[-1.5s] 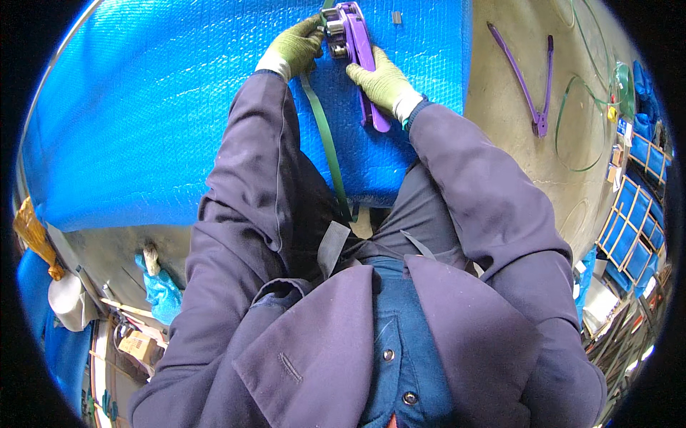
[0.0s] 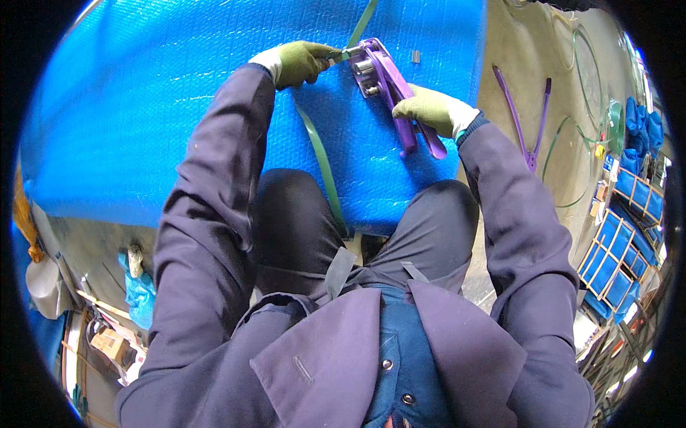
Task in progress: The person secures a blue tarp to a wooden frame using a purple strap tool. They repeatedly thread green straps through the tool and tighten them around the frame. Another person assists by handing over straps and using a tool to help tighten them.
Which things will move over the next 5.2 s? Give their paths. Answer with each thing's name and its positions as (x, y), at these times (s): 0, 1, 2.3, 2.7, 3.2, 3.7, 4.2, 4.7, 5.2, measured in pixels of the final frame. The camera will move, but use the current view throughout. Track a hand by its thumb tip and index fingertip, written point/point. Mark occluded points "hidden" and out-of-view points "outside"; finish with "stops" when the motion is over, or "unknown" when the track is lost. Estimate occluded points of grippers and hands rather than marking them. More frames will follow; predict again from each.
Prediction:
purple strap tensioner: (386, 83) (377, 90) (385, 111) (382, 112) (386, 108) (402, 95) (392, 87) (391, 83) (388, 77)
long green plastic strap: (307, 120) (320, 131) (303, 111) (303, 109) (307, 105) (307, 119) (308, 123) (301, 124) (324, 124)
left hand: (331, 66)/(342, 59) (331, 76)/(331, 61) (324, 60)/(346, 52) (326, 56)/(344, 49) (334, 49)/(353, 42) (338, 62)/(354, 52) (342, 67)/(357, 56) (327, 71)/(344, 61) (343, 63)/(358, 70)
right hand: (391, 111)/(386, 101) (375, 120)/(372, 106) (397, 139)/(388, 130) (391, 137)/(386, 131) (397, 137)/(392, 124) (410, 138)/(400, 113) (404, 131)/(393, 105) (414, 121)/(406, 91) (407, 116)/(400, 84)

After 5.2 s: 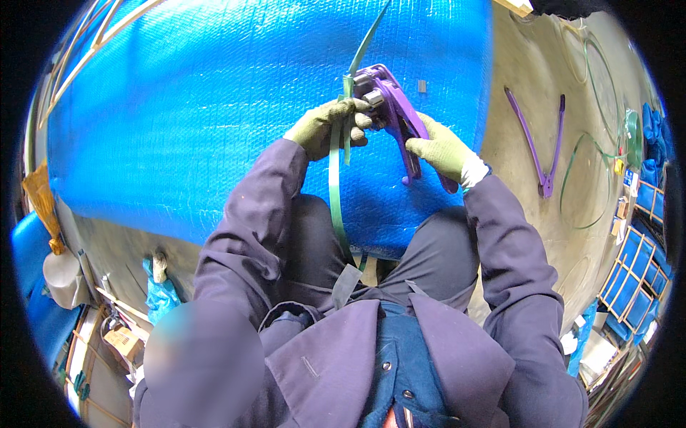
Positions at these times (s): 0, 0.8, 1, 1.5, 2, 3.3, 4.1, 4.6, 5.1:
purple strap tensioner: (394, 109) (383, 121) (382, 121) (374, 115) (413, 132) (461, 214) (433, 176) (432, 193) (415, 196)
long green plastic strap: (334, 155) (327, 160) (327, 161) (325, 168) (330, 177) (403, 245) (394, 153) (395, 139) (393, 147)
short green strap offcut: (347, 134) (338, 141) (337, 141) (336, 141) (327, 124) hidden hidden hidden hidden
left hand: (350, 99)/(365, 104) (340, 107)/(351, 114) (338, 106)/(349, 114) (338, 115)/(346, 123) (331, 105)/(329, 109) (194, 264)/(179, 262) (401, 127)/(401, 133) (404, 117)/(407, 117) (399, 107)/(402, 102)
right hand: (411, 146)/(405, 116) (381, 140)/(377, 122) (376, 139)/(373, 125) (371, 131)/(381, 122) (404, 155)/(419, 145) (418, 240)/(382, 238) (421, 191)/(423, 189) (427, 202)/(427, 199) (406, 206)/(411, 198)

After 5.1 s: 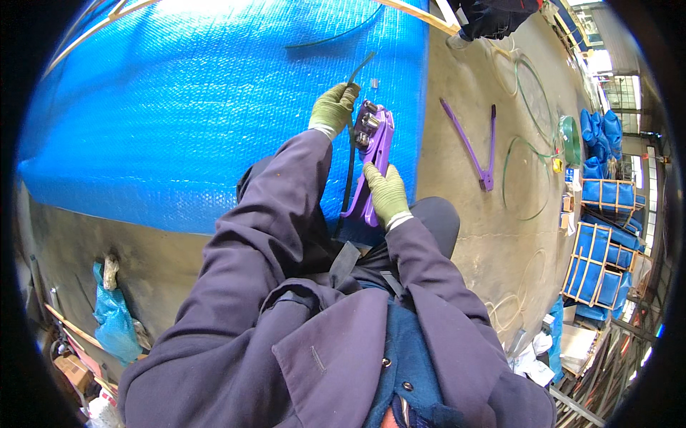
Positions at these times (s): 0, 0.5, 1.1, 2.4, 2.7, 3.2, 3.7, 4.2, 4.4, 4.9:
long green plastic strap: (352, 123) (358, 94) (349, 90) (354, 104) (353, 99) (353, 99) (351, 105) (329, 106) (337, 101) (339, 35)
left hand: (358, 89)/(359, 89) (359, 86)/(370, 90) (349, 81)/(355, 77) (354, 164)/(347, 96) (347, 161)/(354, 93) (349, 159)/(343, 91) (346, 108)/(332, 107) (343, 82)/(340, 90) (353, 81)/(348, 89) (331, 61)/(310, 37)
right hand: (366, 165)/(368, 165) (362, 165)/(369, 160) (360, 165)/(373, 152) (371, 171)/(372, 160) (372, 174)/(369, 161) (370, 171)/(366, 159) (370, 169)/(367, 161) (359, 181)/(375, 160) (362, 176)/(378, 158) (362, 168)/(374, 166)

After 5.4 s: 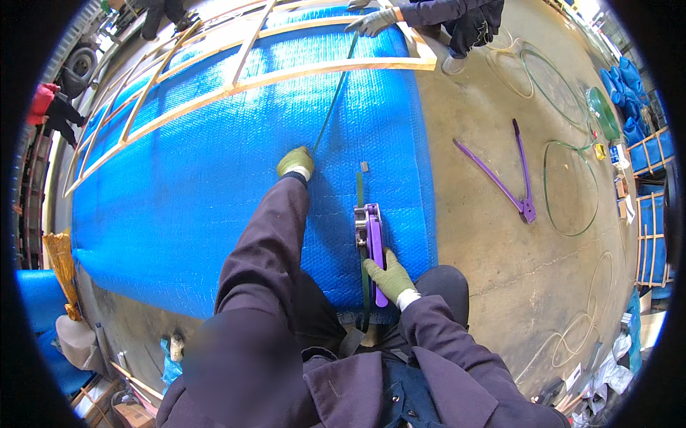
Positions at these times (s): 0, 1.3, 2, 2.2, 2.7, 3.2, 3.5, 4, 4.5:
purple strap tensioner: (372, 240) (374, 262) (372, 272) stops
long green plastic strap: (318, 139) (333, 206) (353, 203) (362, 197) (373, 182) (384, 177) (382, 178) (378, 180) (360, 189)
small metal strap seal: (364, 167) (364, 167) (364, 167) (364, 167) (364, 167) (364, 167) (364, 167) (364, 167) (353, 149)
left hand: (309, 157)/(305, 156) (335, 219)/(341, 224) (358, 221)/(362, 227) (367, 221)/(371, 229) (379, 239)/(381, 244) (349, 205)/(348, 204) (355, 198)/(348, 182) (361, 146)/(354, 127) (358, 144)/(350, 130)
right hand: (368, 261)/(385, 247) (370, 280)/(393, 260) (364, 205)/(368, 200) (357, 173)/(352, 176) (369, 183)/(365, 184) (380, 184)/(374, 186) (380, 185)/(373, 189) (376, 188)/(368, 195) (357, 196)/(348, 203)

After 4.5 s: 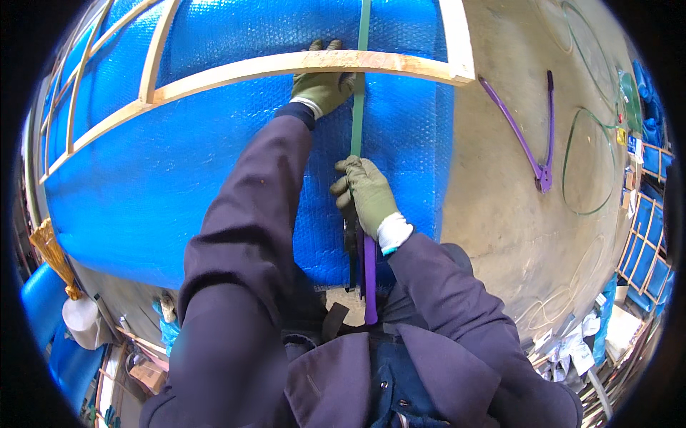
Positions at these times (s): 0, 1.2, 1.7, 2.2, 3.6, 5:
purple strap tensioner: (367, 262) (367, 262) (367, 262) (397, 287) (385, 236) (387, 250)
long green plastic strap: (356, 148) (339, 138) (338, 149) (338, 152) (359, 223) (373, 202)
small metal strap seal: (348, 81) (407, 128) (412, 157) stops
left hand: (356, 73)/(344, 52) (338, 168)/(332, 146) (341, 171)/(337, 159) (346, 169)/(343, 171) (361, 241)/(360, 246) (366, 246)/(369, 238)
right hand: (351, 156)/(338, 164) (401, 132)/(412, 114) (363, 275)/(385, 241) (396, 311)/(400, 292) (381, 262)/(386, 248) (376, 236)/(385, 205)

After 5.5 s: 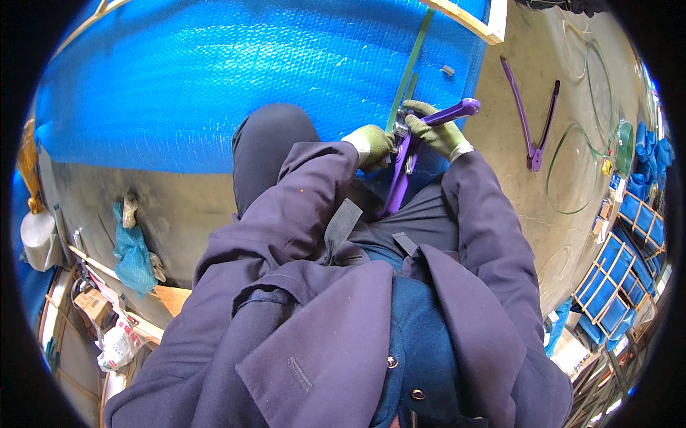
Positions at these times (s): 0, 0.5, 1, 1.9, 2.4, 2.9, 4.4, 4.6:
left hand: (393, 145)/(390, 153) (396, 153)/(393, 159) (386, 139)/(379, 145) (383, 146)/(378, 146) (379, 143)/(381, 145) (380, 148)/(380, 146) (398, 139)/(392, 151) (401, 143)/(395, 150)
right hand: (406, 119)/(403, 103) (406, 136)/(428, 132) (425, 165)/(426, 161) (385, 177)/(393, 177) (393, 167)/(402, 174) (393, 163)/(404, 170) (408, 126)/(419, 133) (399, 117)/(401, 124)

